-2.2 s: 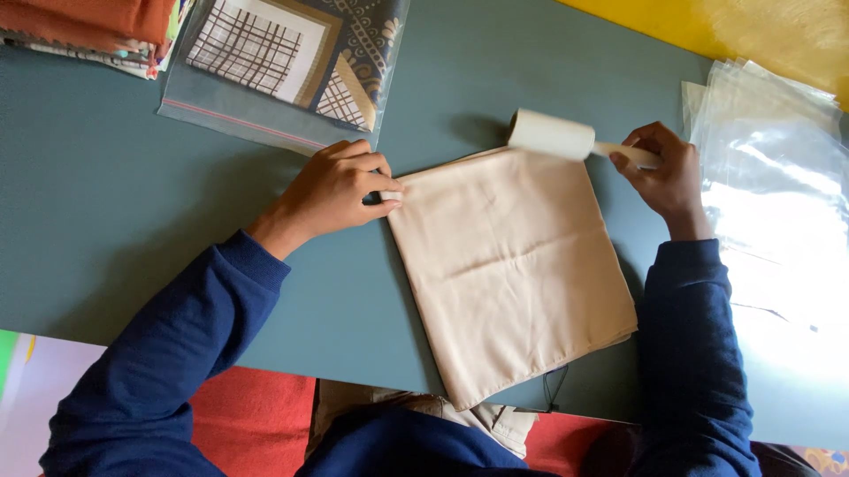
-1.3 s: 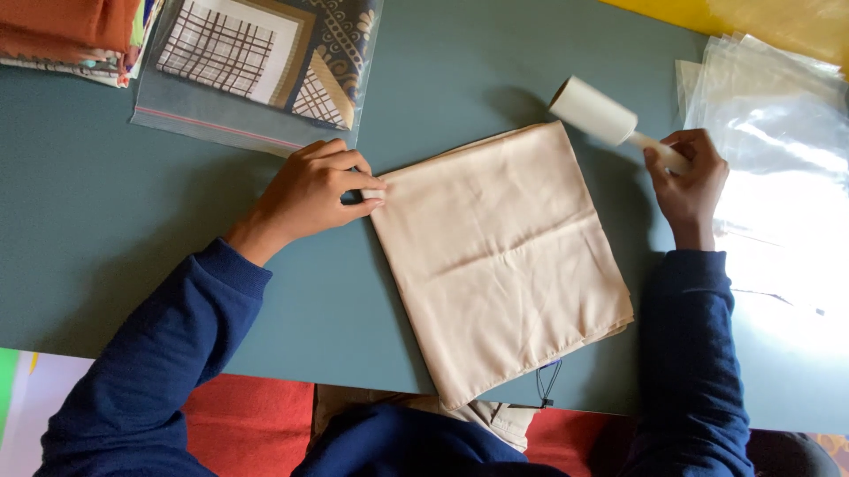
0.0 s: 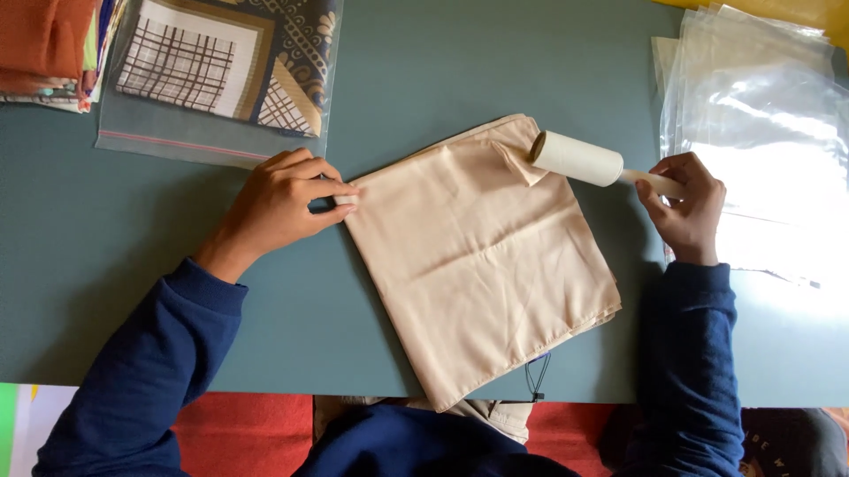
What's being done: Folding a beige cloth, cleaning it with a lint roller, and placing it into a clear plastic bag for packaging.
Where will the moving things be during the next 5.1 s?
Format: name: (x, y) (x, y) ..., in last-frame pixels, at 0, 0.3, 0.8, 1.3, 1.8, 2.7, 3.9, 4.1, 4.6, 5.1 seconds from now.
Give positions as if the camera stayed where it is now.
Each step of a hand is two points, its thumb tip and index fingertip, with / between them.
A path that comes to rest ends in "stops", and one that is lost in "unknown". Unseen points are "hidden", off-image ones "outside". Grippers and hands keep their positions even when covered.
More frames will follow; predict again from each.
white lint roller: (594, 166) (643, 121) (600, 145) (601, 181) (626, 171) (605, 189) (615, 158) (614, 157) (606, 115) (608, 111)
right hand: (639, 177)/(658, 175) (677, 158)/(692, 164) (639, 170)/(653, 169) (638, 195)/(650, 192) (654, 189)/(667, 190) (637, 197)/(655, 197) (654, 165)/(669, 186) (645, 186)/(662, 181) (628, 159)/(648, 153) (623, 154)/(644, 147)

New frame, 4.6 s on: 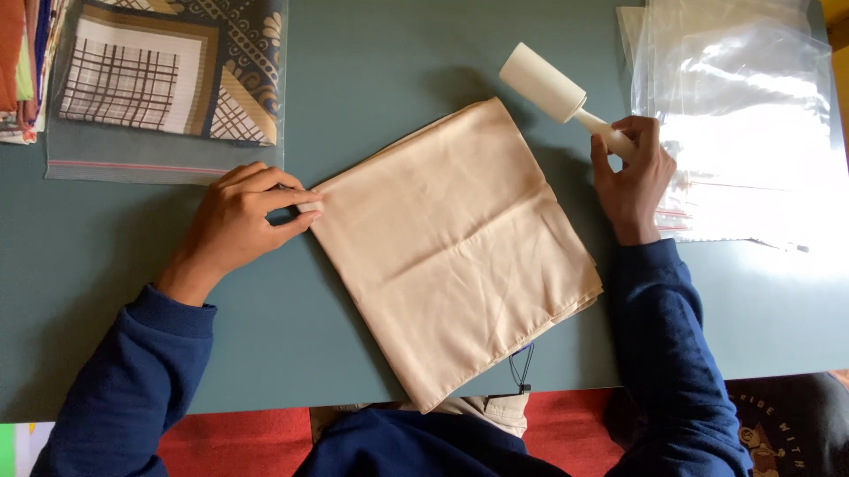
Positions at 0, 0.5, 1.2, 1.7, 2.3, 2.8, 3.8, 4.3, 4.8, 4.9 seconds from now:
white lint roller: (558, 97) (563, 94) (608, 89) (692, 108) stops
left hand: (317, 208)/(317, 197) (317, 208)/(315, 198) (312, 202)/(305, 186) (329, 205)/(310, 175) (484, 160)/(449, 111) (467, 140)/(457, 107) (465, 145)/(476, 139) (460, 147)/(476, 131) (456, 139)/(458, 138) (455, 134)/(457, 133)
right hand: (598, 137)/(618, 130) (593, 133)/(612, 124) (616, 136)/(637, 118) (629, 214)/(649, 225) (555, 288)/(581, 283) (569, 306)/(613, 305) (556, 302)/(564, 292) (555, 302)/(569, 289) (557, 301)/(558, 295) (561, 302)/(560, 295)

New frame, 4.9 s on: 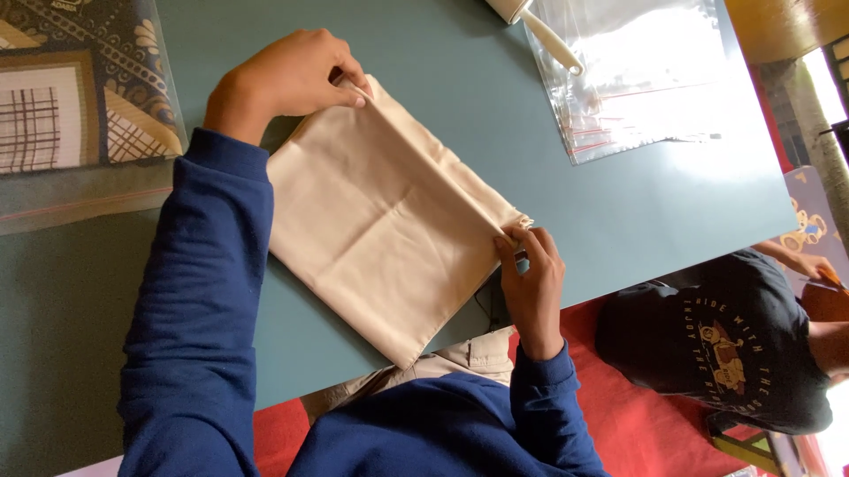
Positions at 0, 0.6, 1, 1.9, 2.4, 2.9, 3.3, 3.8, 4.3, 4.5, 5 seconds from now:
beige cloth: (393, 219) (387, 219) (394, 215) (376, 220) (379, 213) (391, 211) (387, 197) stops
left hand: (360, 103)/(364, 101) (373, 84)/(374, 84) (382, 73)/(387, 72) (427, 141)/(407, 85) (444, 153)/(442, 82) (447, 146)/(426, 78) (451, 145)/(434, 74) (490, 293)/(477, 266) (465, 283)/(490, 260) (464, 277)/(489, 258) (471, 274)/(481, 277)
right hand: (501, 240)/(500, 234) (517, 247)/(514, 236) (518, 241)/(513, 236) (450, 257)/(447, 196) (436, 270)/(454, 212) (493, 55)/(504, 8) (516, 49)/outside (502, 94)/(505, 88) (499, 296)/(496, 240) (491, 289)/(497, 235) (491, 296)/(501, 235)

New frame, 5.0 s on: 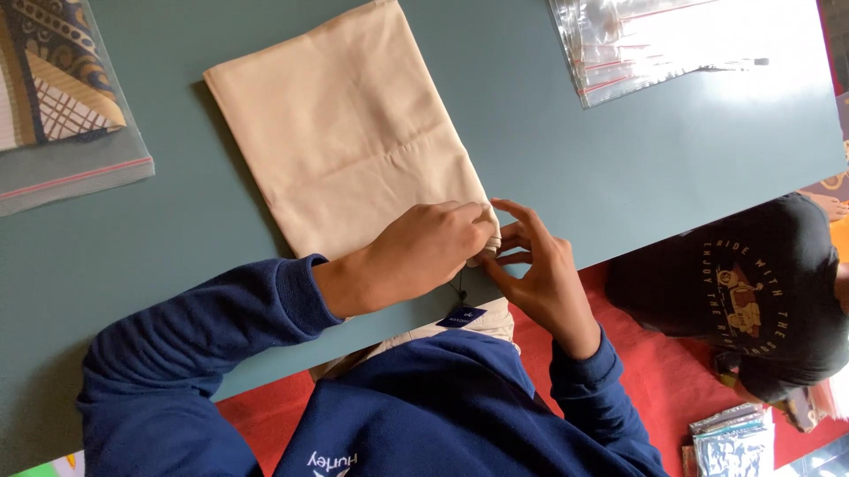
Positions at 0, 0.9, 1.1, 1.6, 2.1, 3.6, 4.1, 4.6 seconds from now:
left hand: (461, 241)/(470, 245) (462, 244)/(468, 252) (462, 256)/(458, 257) (464, 237)/(480, 225) (455, 246)/(499, 198) (458, 256)/(500, 229) (460, 372)/(491, 291) (368, 143)/(362, 83)
right hand: (482, 265)/(492, 198) (476, 258)/(506, 263) (490, 261)/(496, 247) (507, 246)/(495, 232) (484, 240)/(511, 217) (493, 266)/(491, 263) (602, 22)/(610, 28) outside

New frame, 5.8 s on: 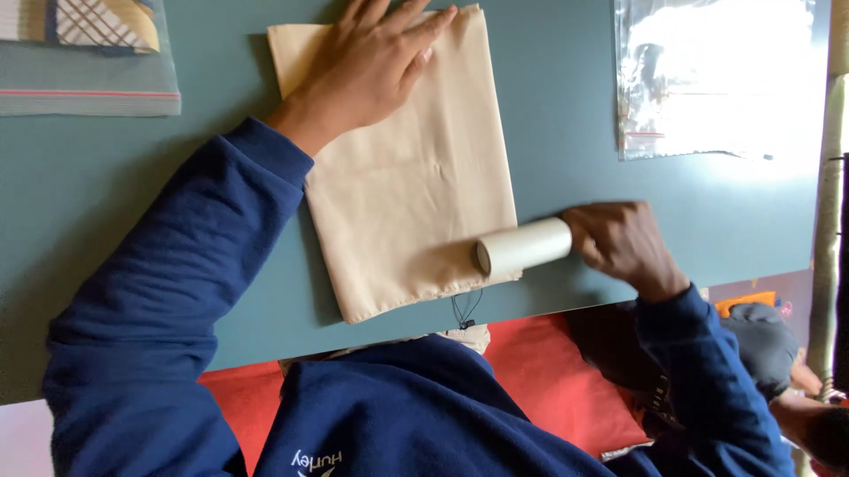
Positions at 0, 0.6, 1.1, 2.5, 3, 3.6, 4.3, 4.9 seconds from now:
white lint roller: (541, 242) (584, 73) (529, 124) (667, 216) (675, 225) stops
clear plastic zip bag: hidden hidden hidden hidden hidden (717, 36) outside outside
left hand: (431, 51)/(453, 6) (456, 102)/(472, 9) (440, 67)/(461, 9) (495, 236)/(522, 157) (494, 235)/(523, 158) (491, 235)/(518, 159) (489, 234)/(517, 160) (484, 266)/(518, 194)
right hand: (572, 223)/(576, 236) (638, 63)/(646, 103) (572, 106)/(585, 131) (701, 212)/(690, 222) (729, 200)/(697, 189) (719, 96)/(720, 91) outside outside

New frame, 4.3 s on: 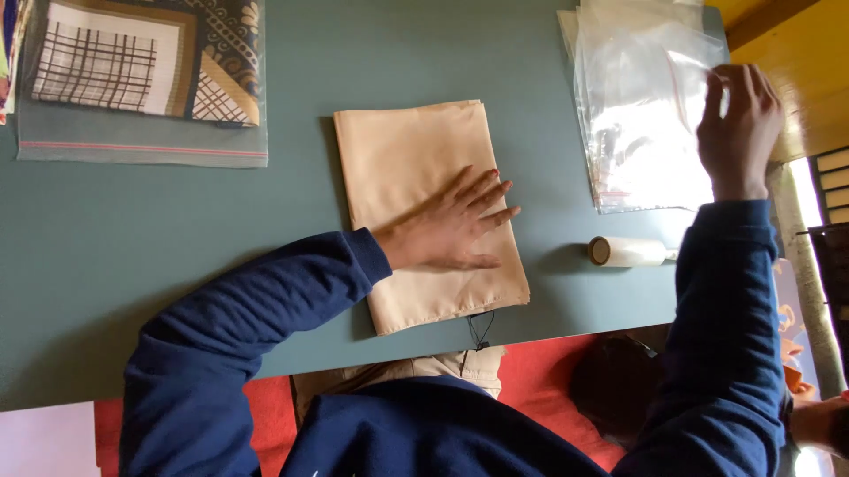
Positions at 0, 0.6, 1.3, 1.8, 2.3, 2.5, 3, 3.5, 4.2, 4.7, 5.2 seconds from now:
clear plastic zip bag: (663, 93) (457, 34) (412, 46) (411, 51) (412, 49) (414, 51) (416, 47) (418, 56) (414, 44) (422, 48) (428, 45)
left hand: (501, 265)/(519, 207) (498, 293)/(521, 234) (374, 71)/(370, 77) (367, 87)/(367, 43) (343, 72)/(369, 47) (348, 78)/(370, 46) (351, 78)/(373, 52) (353, 84)/(376, 58) (344, 72)/(368, 65) (342, 81)/(378, 77) (358, 84)/(379, 64)
right hand: (718, 70)/(710, 77) (493, 51)/(477, 40) (437, 90)/(416, 80) (470, 86)/(469, 64) (473, 85)/(475, 58) (473, 85)/(475, 57) (475, 83)/(476, 54) (477, 85)/(478, 56) (485, 79)/(476, 75) (478, 90)/(481, 62) (465, 73)/(467, 77)

